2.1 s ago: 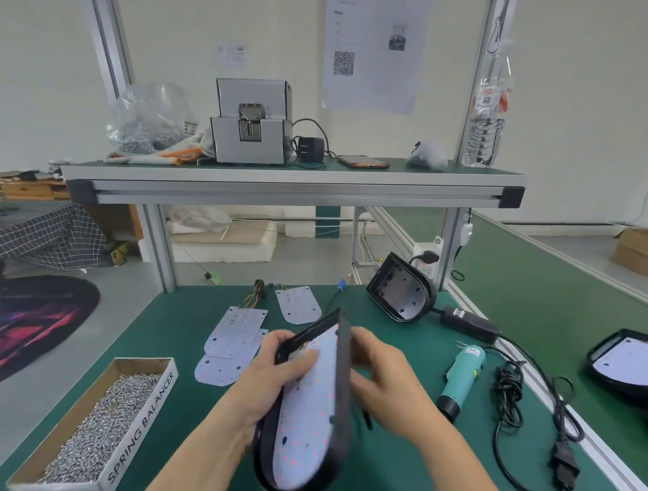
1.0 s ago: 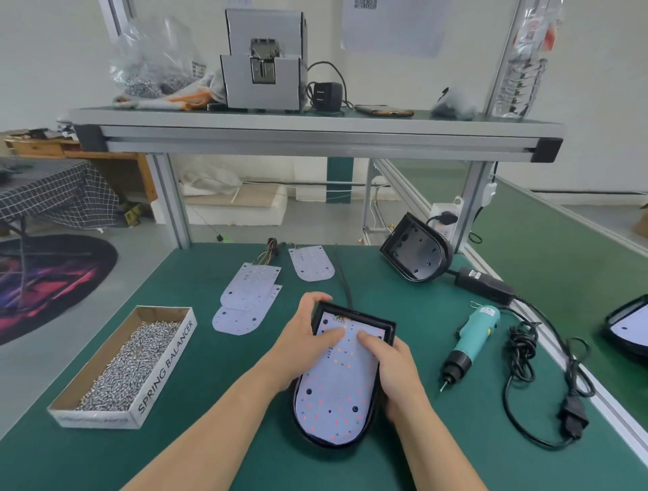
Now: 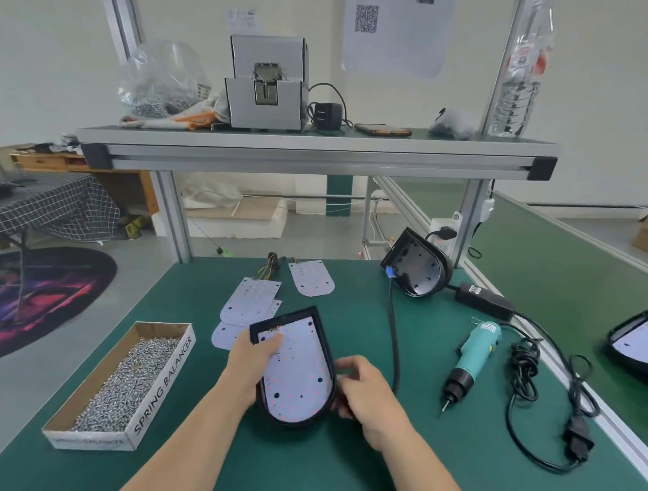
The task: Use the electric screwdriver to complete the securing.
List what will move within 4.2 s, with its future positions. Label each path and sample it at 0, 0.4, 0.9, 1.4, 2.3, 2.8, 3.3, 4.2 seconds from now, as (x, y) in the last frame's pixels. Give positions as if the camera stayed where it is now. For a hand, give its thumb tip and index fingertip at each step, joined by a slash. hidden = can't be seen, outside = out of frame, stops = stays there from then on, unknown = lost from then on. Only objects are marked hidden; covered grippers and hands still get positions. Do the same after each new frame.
black lamp housing with white LED board: (294, 368) (304, 372) (307, 371) (307, 370) (305, 371) stops
teal electric screwdriver: (473, 358) (473, 358) (473, 358) (473, 358) (473, 358) (472, 357) (471, 335) (413, 280)
small handful of silver screws: hidden hidden hidden (160, 344) (227, 319) (316, 340) stops
left hand: (280, 337)/(280, 330) (294, 331)/(294, 331) (159, 358)/(164, 345) (154, 341)/(161, 350) (233, 316)/(238, 314) (321, 336)/(325, 338) (318, 340)/(325, 336) (321, 346)/(322, 340)
right hand: (341, 383)/(330, 366) (329, 371)/(348, 380) (330, 374)/(344, 381) (331, 374)/(347, 383) (329, 376)/(342, 382) (444, 335)/(473, 336) (454, 314)/(458, 316) (394, 258)/(401, 269)

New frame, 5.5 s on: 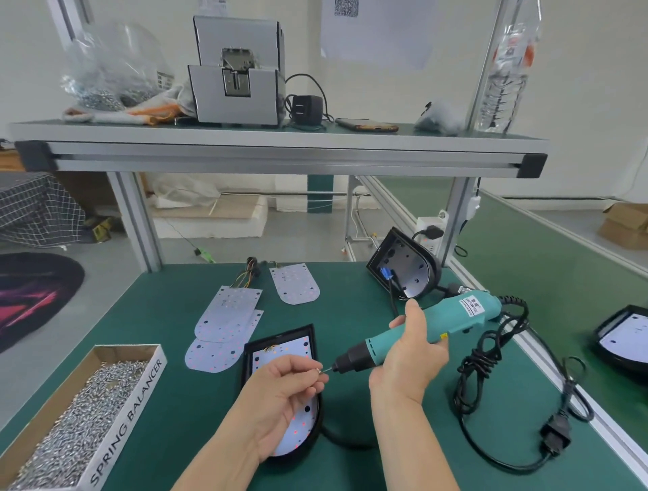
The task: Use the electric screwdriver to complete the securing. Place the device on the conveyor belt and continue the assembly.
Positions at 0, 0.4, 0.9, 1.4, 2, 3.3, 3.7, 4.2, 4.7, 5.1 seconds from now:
black lamp housing with white LED board: (283, 390) (283, 390) (283, 390) (283, 390) (283, 390) (316, 396) (316, 395) (316, 395) (307, 395) (307, 395)
teal electric screwdriver: (422, 328) (417, 321) (421, 308) (422, 310) (419, 311) (394, 285) (386, 285) (374, 283) (426, 314) (426, 331)
small handful of silver screws: (320, 372) (320, 366) (317, 362) (319, 362) (316, 359) hidden hidden hidden hidden (298, 391)
left hand: (315, 380)/(319, 372) (313, 372)/(318, 367) (314, 365)/(316, 363) (315, 366)/(319, 362) (309, 364)/(313, 355) (304, 380)/(305, 374) (305, 378)/(304, 373) (307, 377)/(305, 372) (237, 396)/(248, 369) (286, 390)/(292, 391)
right hand: (410, 302)/(415, 314) (405, 293)/(412, 307) (404, 279)/(410, 296) (406, 282)/(412, 299) (405, 281)/(411, 292) (371, 273)/(377, 288) (363, 273)/(370, 288) (353, 270)/(364, 287) (401, 285)/(405, 300) (398, 291)/(399, 308)

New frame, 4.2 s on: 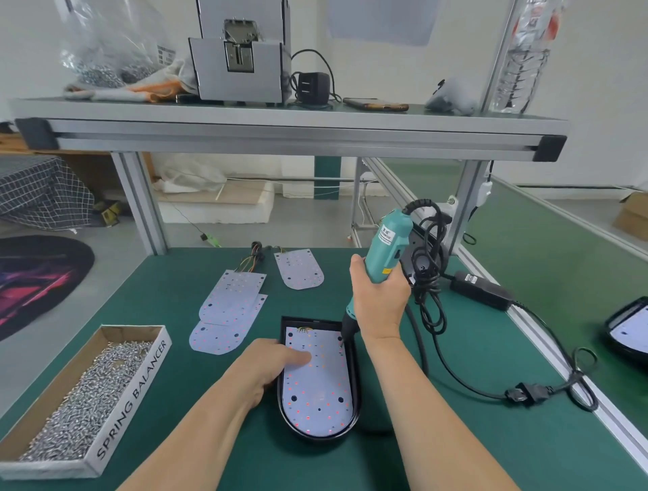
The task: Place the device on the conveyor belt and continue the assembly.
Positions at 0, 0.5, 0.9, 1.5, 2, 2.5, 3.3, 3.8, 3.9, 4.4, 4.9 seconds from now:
teal electric screwdriver: (379, 268) (431, 297) (430, 311) (433, 326) (444, 339) (451, 341) (460, 344) (466, 346) (467, 346) (463, 336) (451, 318)
small handful of silver screws: hidden hidden (299, 374) (314, 390) (305, 401) (306, 404) (314, 399) (321, 399) (322, 399) (330, 380) hidden
left hand: (309, 361)/(307, 356) (240, 377)/(251, 352) (288, 373)/(293, 374) (306, 410)/(318, 401) (310, 383)/(311, 396) (307, 387)/(319, 398) (308, 391)/(326, 395) (315, 415)/(328, 402) (317, 416)/(328, 401) (324, 392)/(330, 377) (275, 355)/(252, 389)
right hand: (358, 255)/(368, 272) (406, 270)/(410, 285) (403, 276)/(404, 293) (407, 297)/(407, 315) (414, 306)/(417, 328) (418, 306)/(418, 329) (429, 309)/(428, 332) (434, 310)/(433, 328) (435, 310)/(433, 329) (445, 296)/(443, 313) (426, 288)/(429, 307)

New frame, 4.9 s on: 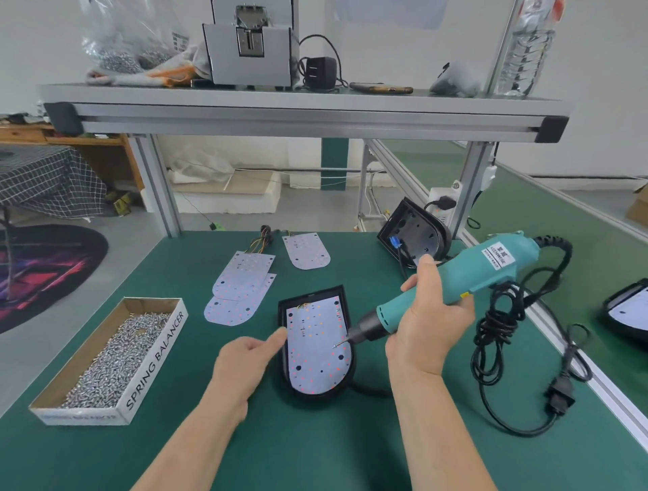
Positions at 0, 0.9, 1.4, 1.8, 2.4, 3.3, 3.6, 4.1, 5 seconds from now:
teal electric screwdriver: (448, 284) (388, 287) (380, 283) (386, 284) (419, 270) (378, 239) (374, 237) (374, 239) (381, 242)
left hand: (285, 324)/(263, 354) (318, 342)/(288, 339) (321, 343)/(304, 346) (319, 341)/(299, 344) (252, 349)/(262, 335) (288, 319)/(299, 318) (289, 327)/(300, 316) (290, 324)/(291, 318) (299, 316)/(295, 299)
right hand: (425, 257)/(428, 274) (363, 273)/(367, 287) (354, 271)/(364, 285) (359, 272)/(368, 294) (397, 251)/(396, 269) (369, 223)/(368, 234) (365, 223)/(364, 235) (363, 225)/(363, 239) (374, 226)/(377, 242)

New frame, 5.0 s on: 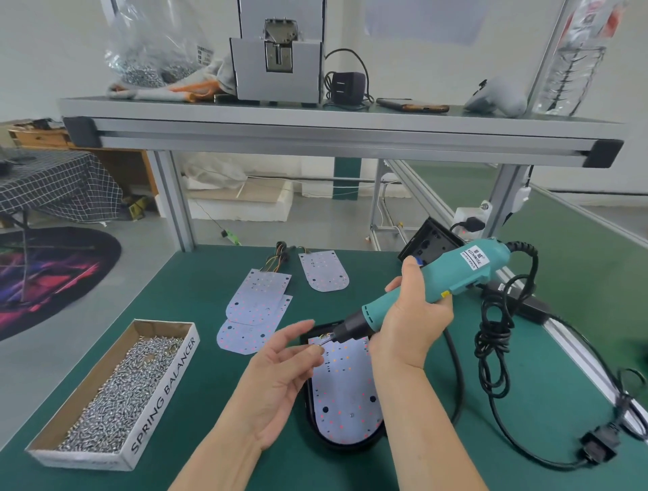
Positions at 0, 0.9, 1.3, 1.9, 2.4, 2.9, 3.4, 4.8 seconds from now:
black lamp housing with white LED board: (344, 386) (354, 388) (351, 389) (355, 387) (354, 385) (356, 386) (404, 392) hidden
teal electric screwdriver: (425, 286) (381, 268) (368, 263) (481, 272) (504, 354) (519, 364) stops
left hand: (322, 356)/(316, 333) (340, 368)/(339, 361) (340, 369)/(338, 360) (337, 371)/(339, 361) (338, 369)/(338, 364) (344, 362)/(342, 360) (392, 346)/(383, 358) unknown
right hand: (408, 259)/(411, 276) (357, 254)/(363, 273) (343, 255)/(353, 274) (456, 248)/(467, 257) (487, 340)/(520, 342) (425, 348)/(434, 351) (442, 361)/(448, 377) unknown

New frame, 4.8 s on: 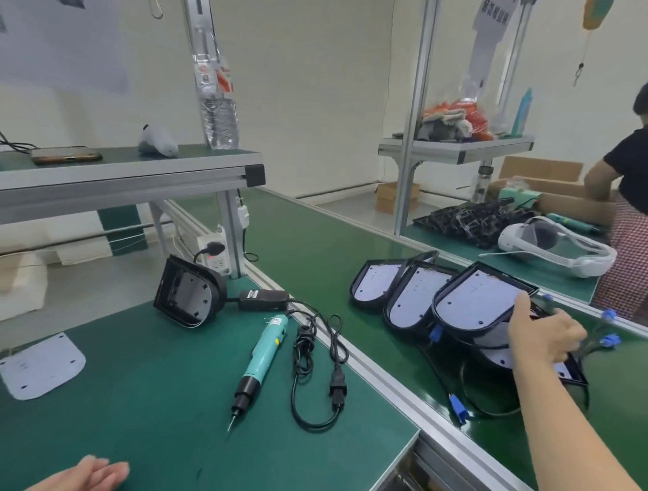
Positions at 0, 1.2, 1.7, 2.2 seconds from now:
empty black lamp housing: (188, 293) (185, 291) (186, 299) (142, 333)

